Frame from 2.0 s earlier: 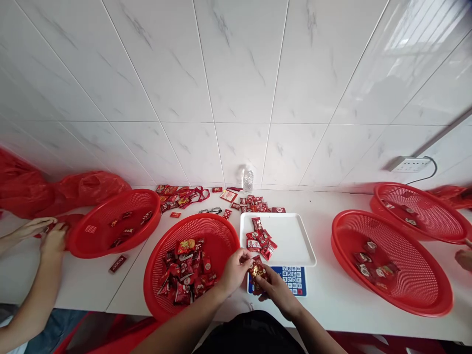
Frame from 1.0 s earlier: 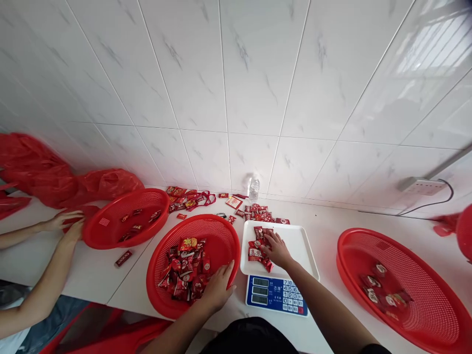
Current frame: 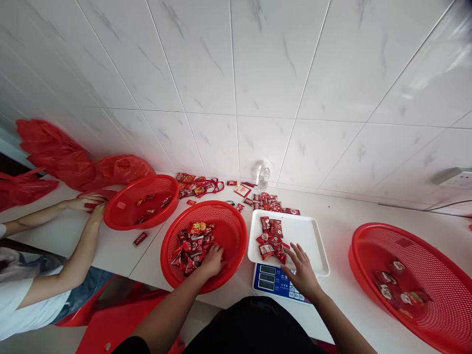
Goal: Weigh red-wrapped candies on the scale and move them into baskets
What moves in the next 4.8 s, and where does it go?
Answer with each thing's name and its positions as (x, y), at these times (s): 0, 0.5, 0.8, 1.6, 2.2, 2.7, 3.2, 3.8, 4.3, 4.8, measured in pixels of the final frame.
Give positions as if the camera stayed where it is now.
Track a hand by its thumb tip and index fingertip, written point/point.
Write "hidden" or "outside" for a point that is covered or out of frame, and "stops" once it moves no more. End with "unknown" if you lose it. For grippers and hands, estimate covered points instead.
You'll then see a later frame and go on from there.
bunch of red-wrapped candies: (271, 239) (271, 239) (271, 239) (271, 239) (271, 227) (253, 260) (254, 252) (250, 256) (249, 273) (247, 272)
left hand: (226, 261)/(227, 249) (219, 260)/(222, 260) (218, 243)/(220, 241) (258, 240)/(268, 250) (250, 243)/(252, 248) (252, 247)/(255, 252) (254, 234)/(260, 243) (243, 238)/(254, 242) (249, 259)/(259, 267) (245, 256)/(255, 265)
right hand: (284, 264)/(283, 248) (283, 271)/(283, 253) (279, 265)/(278, 249) (263, 259)/(260, 243) (260, 248)/(258, 235) (264, 240)/(264, 239) (247, 257)/(248, 249) (264, 227)/(268, 217) (268, 243)/(264, 236) (272, 253)/(268, 248)

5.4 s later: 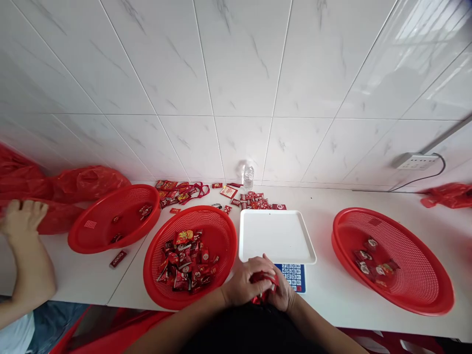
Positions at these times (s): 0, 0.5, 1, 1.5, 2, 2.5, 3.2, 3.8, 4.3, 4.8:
bunch of red-wrapped candies: (263, 286) (265, 284) (262, 283) (270, 280) (297, 275) (282, 264) (392, 251) (378, 256) stops
left hand: (269, 282)/(273, 273) (273, 283)/(277, 273) (255, 263)/(264, 256) (258, 245)/(262, 242) (270, 246)/(274, 247) (269, 250)/(270, 244) (222, 237)/(218, 232) (211, 259)/(207, 246) (206, 253)/(204, 244) (221, 266)/(222, 250)

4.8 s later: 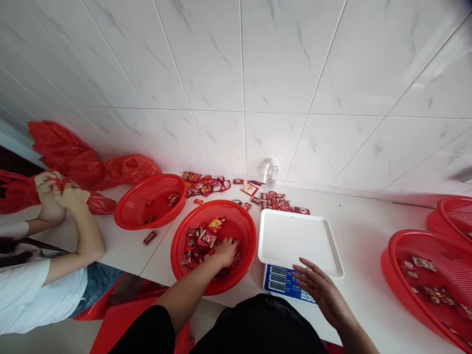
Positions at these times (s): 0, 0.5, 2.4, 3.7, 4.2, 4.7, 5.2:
left hand: (239, 258)/(240, 243) (236, 241)/(237, 236) (243, 250)/(240, 251) (242, 236)/(242, 229) unknown
right hand: (310, 267)/(301, 259) (309, 267)/(300, 259) (304, 266)/(298, 260) (306, 269)/(299, 262) (299, 270)/(292, 264) stops

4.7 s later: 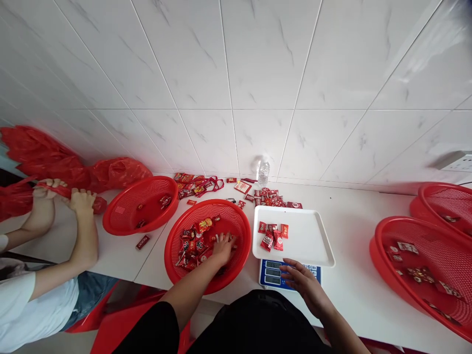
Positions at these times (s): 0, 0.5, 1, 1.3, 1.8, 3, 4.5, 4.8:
left hand: (235, 249)/(237, 237) (231, 234)/(232, 231) (274, 232)/(274, 228) (275, 231)/(274, 227) (264, 244)/(268, 234) (246, 241)/(250, 240) (250, 247)/(253, 246) (252, 248)/(254, 246)
right hand: (289, 265)/(284, 260) (292, 264)/(286, 259) (288, 262)/(283, 256) (290, 251)/(289, 239) (285, 251)/(283, 235) (267, 251)/(265, 234) (261, 246)/(268, 232) (274, 244)/(271, 239)

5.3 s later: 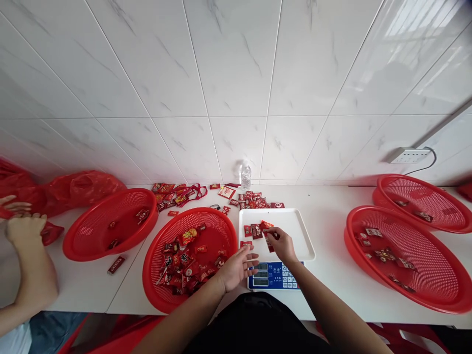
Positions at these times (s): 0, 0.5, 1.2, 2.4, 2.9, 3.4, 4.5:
bunch of red-wrapped candies: (262, 234) (242, 260) (227, 268) (246, 254) (239, 256) (233, 256) (208, 267)
left hand: (249, 247)/(255, 249) (241, 245)/(253, 251) (220, 250)/(231, 255) (242, 239)/(252, 236) (232, 238)/(240, 234) (230, 242)/(240, 237) unknown
right hand: (268, 234)/(265, 234) (242, 270)/(237, 249) (246, 246)/(243, 239) (237, 270)/(230, 263) (235, 268)/(231, 249) (229, 261)/(228, 239) (211, 259)/(204, 251)

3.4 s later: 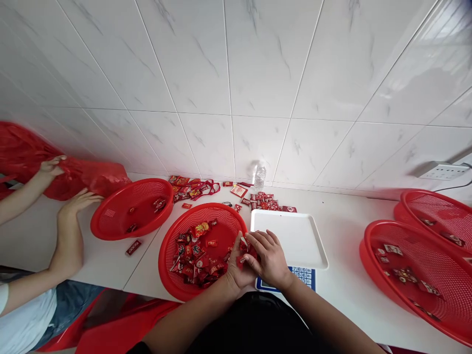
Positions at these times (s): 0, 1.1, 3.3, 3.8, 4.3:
bunch of red-wrapped candies: (247, 252) (217, 260) (151, 213) stops
right hand: (245, 256)/(245, 235) (230, 251)/(224, 242) (278, 269)/(276, 258) (290, 266)/(284, 258) (292, 267)/(286, 259)

